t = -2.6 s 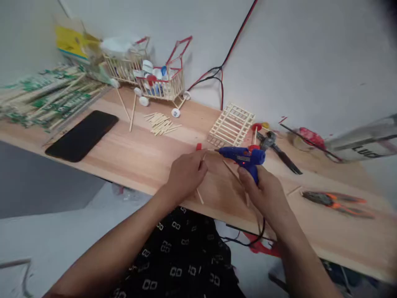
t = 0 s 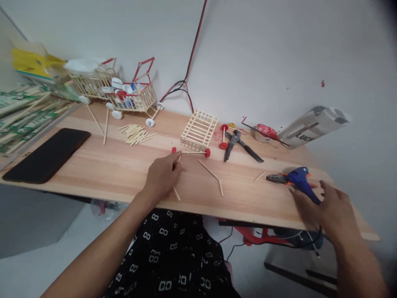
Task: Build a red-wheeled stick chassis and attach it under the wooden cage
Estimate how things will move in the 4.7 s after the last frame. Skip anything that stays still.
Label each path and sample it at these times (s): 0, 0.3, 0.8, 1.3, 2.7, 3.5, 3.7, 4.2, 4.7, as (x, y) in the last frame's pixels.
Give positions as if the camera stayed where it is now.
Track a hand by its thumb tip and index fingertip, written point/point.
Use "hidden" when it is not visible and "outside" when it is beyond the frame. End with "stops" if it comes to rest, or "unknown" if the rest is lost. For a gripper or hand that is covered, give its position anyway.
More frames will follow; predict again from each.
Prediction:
bent wooden stick: (174, 188) (175, 188) (175, 188) (173, 176) (181, 173) stops
left hand: (177, 164)/(183, 153) (177, 164)/(182, 153) (177, 164)/(182, 154) (181, 161)/(181, 158) (191, 156)/(190, 159) (189, 157)/(188, 158) (189, 156)/(188, 158) (189, 155)/(188, 157) (189, 156)/(189, 154)
right hand: (295, 189)/(315, 181) (271, 165)/(267, 153) (206, 157)/(208, 151) (209, 156)/(211, 152) (211, 158)/(213, 153) stops

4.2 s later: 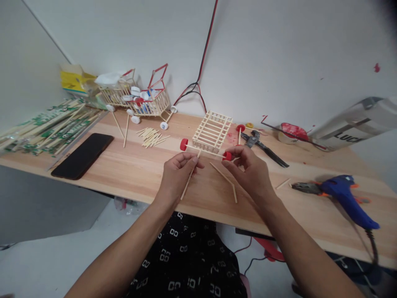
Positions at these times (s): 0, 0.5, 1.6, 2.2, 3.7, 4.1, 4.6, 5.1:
left hand: (200, 158)/(199, 160) (200, 159)/(200, 157) (200, 158)/(197, 149) stops

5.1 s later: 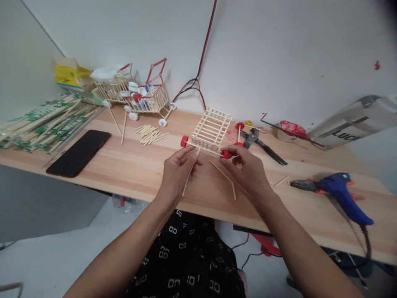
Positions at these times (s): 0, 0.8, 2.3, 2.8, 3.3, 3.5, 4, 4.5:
right hand: (221, 159)/(222, 151) (221, 159)/(221, 150) (221, 159)/(221, 150) (221, 159)/(222, 150) (222, 159)/(219, 149) (223, 159)/(217, 150) (223, 159)/(216, 152) (222, 159)/(221, 159)

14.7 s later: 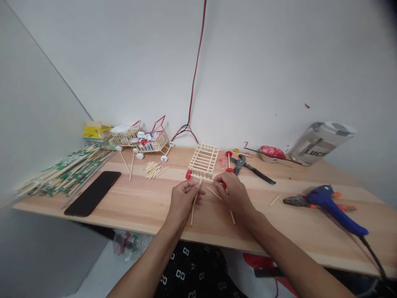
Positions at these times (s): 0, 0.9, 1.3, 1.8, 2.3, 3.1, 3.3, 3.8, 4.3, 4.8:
stick axle with two red wheels: (204, 179) (205, 179) (205, 179) (205, 179) (205, 179) (205, 179) (205, 179) (205, 179) (206, 178) (209, 166)
bent wooden stick: (195, 202) (195, 202) (195, 201) (194, 202) (195, 201) (195, 202) (195, 202) (195, 202) (196, 201) (196, 187)
left hand: (203, 185)/(201, 188) (202, 185)/(201, 187) (202, 185)/(201, 188) (202, 185)/(201, 188) (202, 185)/(201, 188) (202, 185)/(201, 187) (203, 185)/(201, 188) (203, 185)/(201, 188) (203, 184)/(201, 188) (205, 170)/(203, 173)
right hand: (217, 182)/(216, 186) (217, 182)/(216, 186) (217, 182)/(216, 186) (218, 182)/(216, 185) (217, 182)/(216, 185) (217, 182)/(216, 185) (217, 182)/(216, 185) (216, 182)/(215, 185) (217, 181)/(215, 184) (220, 168)/(219, 171)

